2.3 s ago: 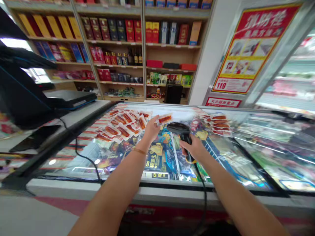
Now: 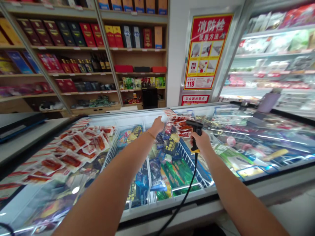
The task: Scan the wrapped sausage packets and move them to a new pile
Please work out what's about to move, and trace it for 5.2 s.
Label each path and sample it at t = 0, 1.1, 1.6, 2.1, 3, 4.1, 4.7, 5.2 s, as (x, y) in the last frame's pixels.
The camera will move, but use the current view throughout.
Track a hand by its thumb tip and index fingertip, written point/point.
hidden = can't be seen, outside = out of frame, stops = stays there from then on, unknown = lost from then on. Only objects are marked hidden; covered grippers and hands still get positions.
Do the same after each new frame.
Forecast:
black handheld barcode scanner: (196, 128) (162, 134) (161, 135) (160, 137) (165, 135) (149, 142) stops
wrapped sausage packet: hidden hidden (154, 148) (152, 149) (153, 149) (126, 134) (129, 140) (129, 135)
left hand: (161, 123)/(159, 117) (122, 128)/(126, 127) (141, 139)/(138, 141) (156, 156)/(148, 157) (155, 155)/(148, 152) (122, 140)/(125, 138) (128, 144)/(131, 141) (127, 144)/(129, 133)
right hand: (190, 133)/(193, 133) (157, 140)/(161, 138) (156, 142)/(160, 140) (155, 143)/(159, 142) (161, 141)/(162, 141) (144, 152)/(149, 148) stops

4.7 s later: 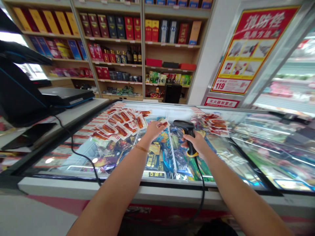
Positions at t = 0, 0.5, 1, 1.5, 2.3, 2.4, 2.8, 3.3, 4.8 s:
black handheld barcode scanner: (186, 128) (186, 128) (181, 129) (183, 129) (253, 118) (249, 119) (222, 116) (189, 125) (187, 127)
wrapped sausage packet: (162, 125) (164, 120) (164, 119) (165, 120) (216, 115) (215, 116) hidden hidden hidden
wrapped sausage packet: hidden hidden hidden hidden hidden hidden hidden (140, 123) (163, 122)
left hand: (162, 127)/(164, 126) (161, 127)/(164, 118) (158, 126)/(163, 116) (159, 128)/(164, 118) (211, 118)/(218, 113) (209, 118)/(216, 113) (179, 118)/(182, 111) (137, 117)/(141, 116) (164, 125)/(164, 126)
right hand: (182, 136)/(185, 134) (182, 136)/(184, 134) (180, 141)/(182, 139) (181, 139)/(183, 137) (243, 123)/(247, 123) (240, 124)/(244, 124) (215, 121)/(219, 122) (184, 132)/(188, 131) (183, 135)/(186, 134)

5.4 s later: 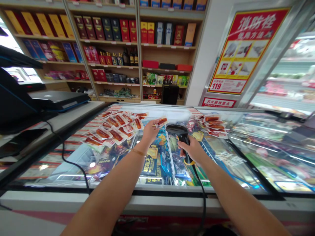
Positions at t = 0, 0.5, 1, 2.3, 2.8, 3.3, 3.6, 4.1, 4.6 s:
black handheld barcode scanner: (180, 132) (179, 132) (178, 133) hidden (191, 122) (190, 129) (188, 129) (186, 130) (180, 132)
wrapped sausage packet: (161, 123) (162, 120) (162, 120) (216, 117) hidden hidden hidden hidden hidden
wrapped sausage packet: (138, 123) (138, 123) (138, 123) (138, 123) (142, 125) (145, 127) (168, 134) (168, 134) (161, 120)
left hand: (158, 129)/(158, 122) (159, 127)/(160, 118) (158, 128)/(161, 118) (208, 118)/(208, 111) (142, 122)/(141, 115) (143, 125)/(146, 127) (167, 131)/(167, 128) (161, 137)/(159, 134) (154, 124)/(155, 125)

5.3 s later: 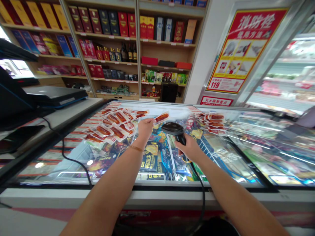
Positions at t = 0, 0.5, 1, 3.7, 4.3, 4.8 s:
black handheld barcode scanner: (175, 131) (178, 128) (235, 128) (191, 127) (193, 127) (189, 128)
wrapped sausage packet: (161, 118) (162, 118) (196, 119) hidden hidden hidden
left hand: (154, 120)/(156, 122) (154, 121)/(155, 123) (190, 118)/(189, 120) (135, 117)/(132, 116) (158, 121)/(160, 119) (162, 129)/(164, 122)
right hand: (175, 143)/(176, 141) (177, 139)/(179, 138) (228, 134)/(232, 134) (187, 134)/(189, 133) (188, 133)/(190, 132) (186, 135)/(189, 135)

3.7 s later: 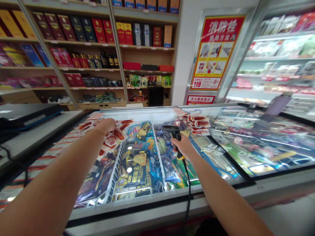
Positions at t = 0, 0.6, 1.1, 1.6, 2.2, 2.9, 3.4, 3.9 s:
black handheld barcode scanner: (174, 132) (175, 133) (172, 134) (165, 138) (165, 138) (165, 137) (187, 126) (225, 119)
wrapped sausage packet: hidden (150, 132) (153, 131) (148, 126) (149, 126) (148, 126) (162, 127) (200, 116)
left hand: (119, 128)/(115, 128) (142, 130)/(144, 127) (147, 137)/(149, 130) (143, 133)/(144, 124) (143, 133)/(145, 125) (143, 133)/(144, 124) (155, 132)/(158, 124) (191, 118)/(196, 112)
right hand: (171, 140)/(173, 139) (171, 140)/(174, 138) (169, 143)/(172, 142) (164, 149)/(166, 146) (164, 149)/(166, 146) (165, 148)/(166, 146) (183, 134)/(185, 133) (218, 124)/(220, 125)

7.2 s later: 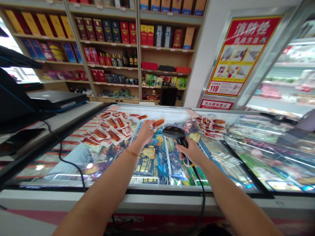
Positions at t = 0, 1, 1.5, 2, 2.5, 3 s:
black handheld barcode scanner: (177, 135) (246, 123) (220, 121) (192, 128) (194, 130) (193, 131)
wrapped sausage packet: (158, 123) (212, 113) hidden hidden hidden hidden
wrapped sausage packet: (142, 117) (142, 117) (142, 117) (142, 117) (145, 117) (166, 127)
left hand: (151, 130)/(156, 122) (203, 118)/(210, 112) (180, 123)/(183, 116) (145, 124)/(144, 125) (147, 126)/(146, 125) (159, 132)/(164, 132)
right hand: (176, 146)/(177, 144) (237, 129)/(240, 129) (212, 127)/(216, 128) (188, 134)/(191, 135) (190, 137)/(192, 137) (189, 138)/(192, 138)

